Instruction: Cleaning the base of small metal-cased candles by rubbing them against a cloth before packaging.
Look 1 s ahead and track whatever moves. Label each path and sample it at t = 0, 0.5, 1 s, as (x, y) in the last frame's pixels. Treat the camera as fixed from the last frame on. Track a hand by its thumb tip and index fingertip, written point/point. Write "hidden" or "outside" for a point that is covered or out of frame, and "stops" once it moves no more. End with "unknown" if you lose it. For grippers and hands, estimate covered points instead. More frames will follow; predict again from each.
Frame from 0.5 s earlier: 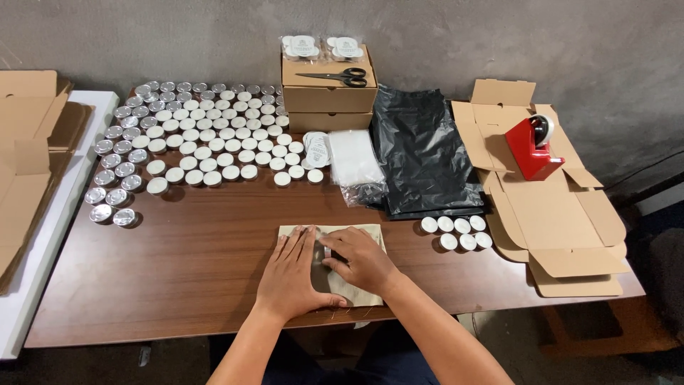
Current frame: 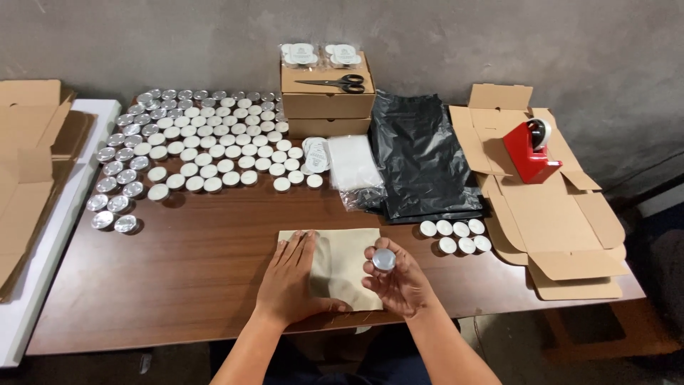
small metal-cased tealight candle: (384, 259) (427, 254) (431, 243)
right hand: (400, 259)/(379, 248) (420, 261)/(426, 249) (432, 255)/(429, 246)

